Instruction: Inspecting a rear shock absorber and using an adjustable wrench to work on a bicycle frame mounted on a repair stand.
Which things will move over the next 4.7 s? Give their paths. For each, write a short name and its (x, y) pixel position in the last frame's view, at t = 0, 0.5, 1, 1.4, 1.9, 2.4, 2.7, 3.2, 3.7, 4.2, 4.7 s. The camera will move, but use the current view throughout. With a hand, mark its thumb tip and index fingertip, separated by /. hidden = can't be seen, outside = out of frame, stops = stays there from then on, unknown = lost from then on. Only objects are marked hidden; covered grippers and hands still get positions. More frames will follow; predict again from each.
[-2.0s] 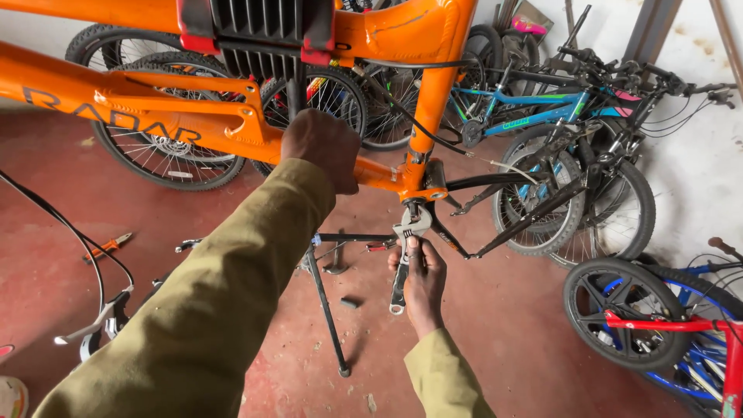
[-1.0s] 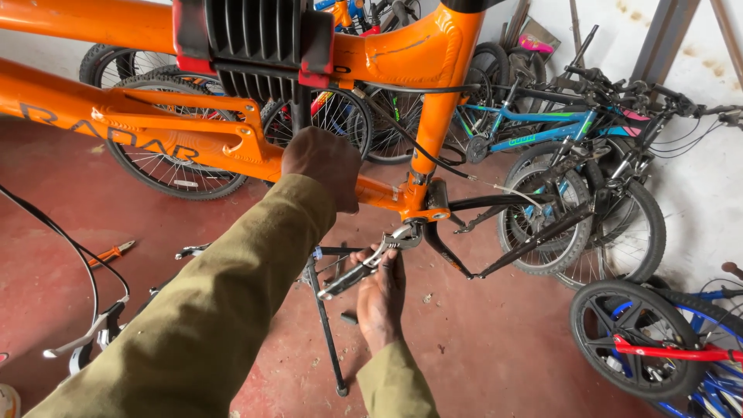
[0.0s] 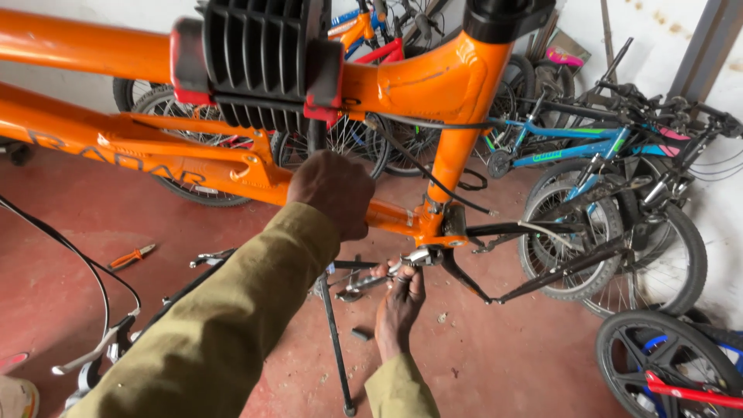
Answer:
adjustable wrench with black grip: (383, 274) (421, 272) (461, 262) (493, 270) (465, 291) (463, 271) (462, 268) (463, 262) (452, 249) (462, 253) (472, 251)
left hand: (361, 212)/(342, 206) (363, 213)/(349, 205) (362, 216)/(356, 196) (365, 219)/(362, 194) (364, 225)/(360, 197) (364, 221)/(360, 196) (365, 220)/(356, 198) (374, 222)/(366, 198) (451, 243)/(426, 245) (471, 231)/(454, 245) (431, 238)/(452, 248)
right hand: (412, 266)/(392, 266) (429, 270)/(416, 269) (468, 263)/(467, 267) (487, 279)/(494, 281) (467, 291)/(463, 304) (461, 277)/(463, 285) (459, 274)/(465, 282) (462, 268)/(468, 263) (454, 263)/(460, 249) (475, 264)/(465, 254) (495, 258)/(499, 267)

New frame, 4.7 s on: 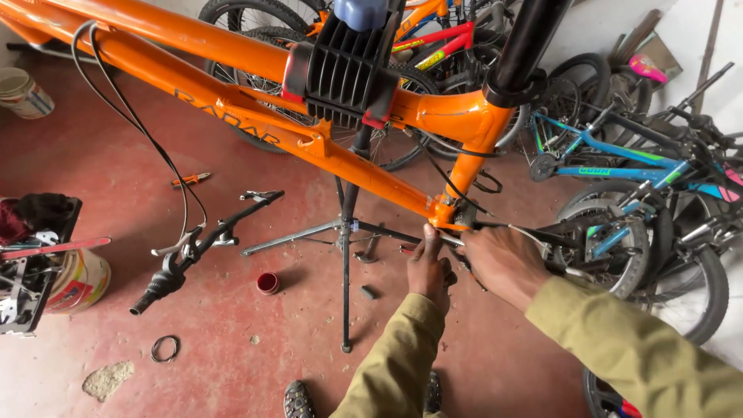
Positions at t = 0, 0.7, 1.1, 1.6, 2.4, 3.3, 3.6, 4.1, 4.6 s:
adjustable wrench with black grip: (460, 242) (457, 248) (468, 288) (397, 259) (385, 233) (430, 249) (449, 252) (434, 234) (453, 240)
left hand: (430, 224)/(447, 236) (441, 248)/(429, 229) (433, 244)/(430, 231) (370, 254)/(374, 247) (337, 266)/(345, 263) (370, 282)/(376, 277) (414, 268)/(409, 263) (450, 239)/(423, 214) (471, 227)/(449, 237)
right hand: (476, 252)/(478, 259) (458, 253)/(473, 260) (455, 271)/(456, 290) (413, 256)/(399, 248) (403, 236)/(394, 228) (434, 250)/(429, 243) (449, 258)/(443, 263) (428, 242)/(426, 241) (464, 253)/(463, 243)

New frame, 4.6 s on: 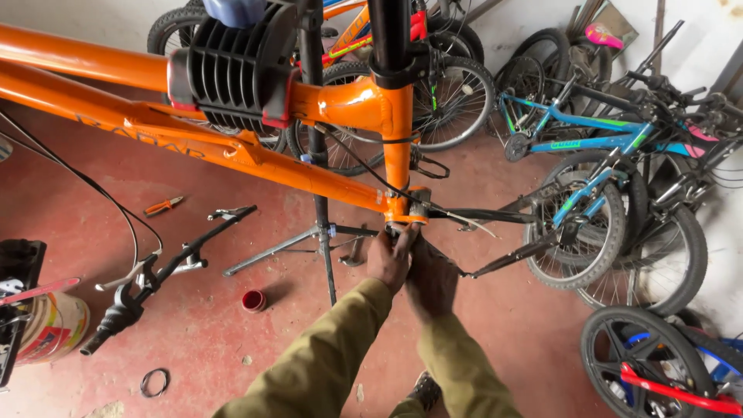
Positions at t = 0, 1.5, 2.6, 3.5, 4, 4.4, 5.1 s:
adjustable wrench with black grip: (406, 240) (293, 190) (295, 187) (297, 188) (348, 247) (382, 276) (342, 256)
left hand: (420, 225)/(404, 237) (310, 192)/(291, 166) (309, 191)/(290, 168) (312, 192)/(294, 168) (361, 244)/(310, 202) (389, 282)/(390, 259) (369, 249)/(369, 239)
right hand: (418, 252)/(416, 243) (387, 228)/(386, 239) (381, 230)/(394, 250) (378, 234)/(367, 250) (326, 322)/(327, 288) (374, 310)/(374, 313) (367, 255)/(365, 249)

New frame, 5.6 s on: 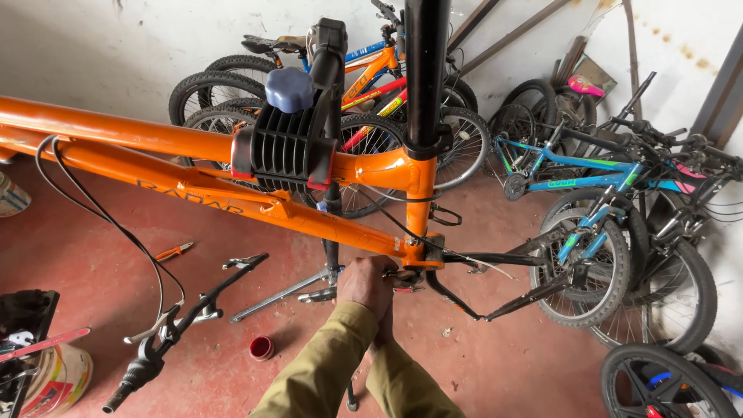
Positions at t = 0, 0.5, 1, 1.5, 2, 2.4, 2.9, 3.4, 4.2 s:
adjustable wrench with black grip: (367, 284) (386, 278) (426, 286) (443, 319) (365, 327) (355, 306) (364, 288) (347, 297) (411, 299)
left hand: (393, 279)/(396, 271) (400, 276)/(396, 266) (414, 291)/(411, 279) (424, 299)/(413, 286) (357, 282)/(357, 274) (336, 286)/(340, 277) (353, 284)/(357, 276) (363, 293)/(367, 283) (356, 290)/(359, 283)
right hand: (412, 299)/(414, 296) (393, 281)/(399, 279) (432, 301)/(435, 291) (436, 319)/(441, 318) (362, 311)/(358, 321) (363, 289)/(354, 290) (382, 275)/(367, 275) (374, 275)/(357, 275) (392, 302)/(401, 314)

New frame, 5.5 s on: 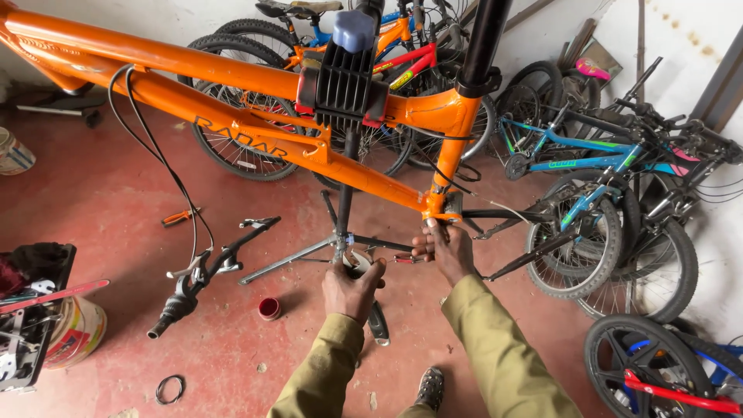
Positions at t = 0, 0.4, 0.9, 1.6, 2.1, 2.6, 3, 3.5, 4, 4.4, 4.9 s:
adjustable wrench with black grip: (369, 297) (374, 199) stops
left hand: (387, 263)/(374, 268) (379, 215)/(362, 155) (363, 206)/(355, 165) (357, 210)/(355, 164) (359, 204)/(354, 165) (355, 211)/(352, 164) (355, 213)/(352, 166) (352, 215)/(351, 168) (355, 213)/(352, 167) (352, 211)/(350, 165) (356, 215)/(357, 180)
right hand: (428, 217)/(420, 233) (421, 225)/(437, 236) (437, 222)/(422, 231) (441, 231)/(430, 229) (423, 226)/(440, 235) (431, 229)/(434, 233) (438, 227)/(429, 235) (412, 230)/(430, 237) (428, 226)/(427, 238) (417, 231)/(435, 239) (434, 228)/(422, 233)

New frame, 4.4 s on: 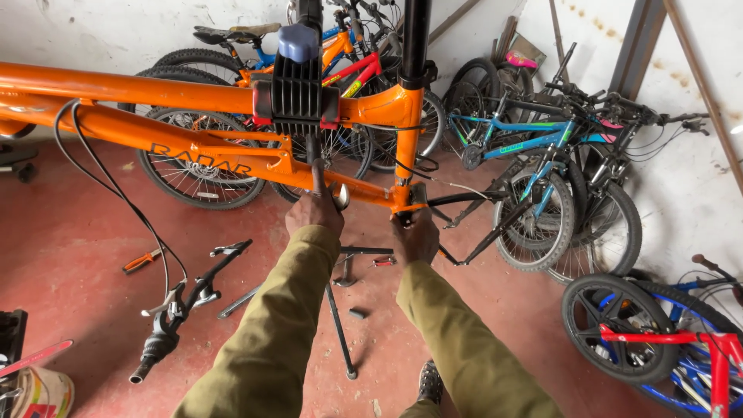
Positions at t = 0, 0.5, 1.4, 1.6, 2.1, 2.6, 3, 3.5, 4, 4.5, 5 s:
adjustable wrench with black grip: (339, 199) (343, 199) (344, 199) (344, 199) (343, 200) (340, 201) (342, 197) (343, 196) (375, 187) (370, 191) (372, 193)
left hand: (327, 208)/(318, 163) (332, 213)/(326, 179) (330, 207)/(321, 168) (330, 211)/(323, 170) (329, 212)/(325, 173) (330, 214)/(325, 187) (330, 210)/(322, 166) (329, 208)/(322, 163) (363, 196)/(364, 172) (363, 203)/(363, 189) (363, 205)/(360, 183)
right hand: (391, 218)/(409, 222) (406, 211)/(397, 219) (406, 213)/(398, 221) (407, 212)/(399, 221) (393, 216)/(407, 226) (396, 218)/(405, 230) (399, 213)/(398, 225) (398, 213)/(405, 225) (390, 217)/(402, 221) (395, 213)/(400, 223) (399, 210)/(396, 223)

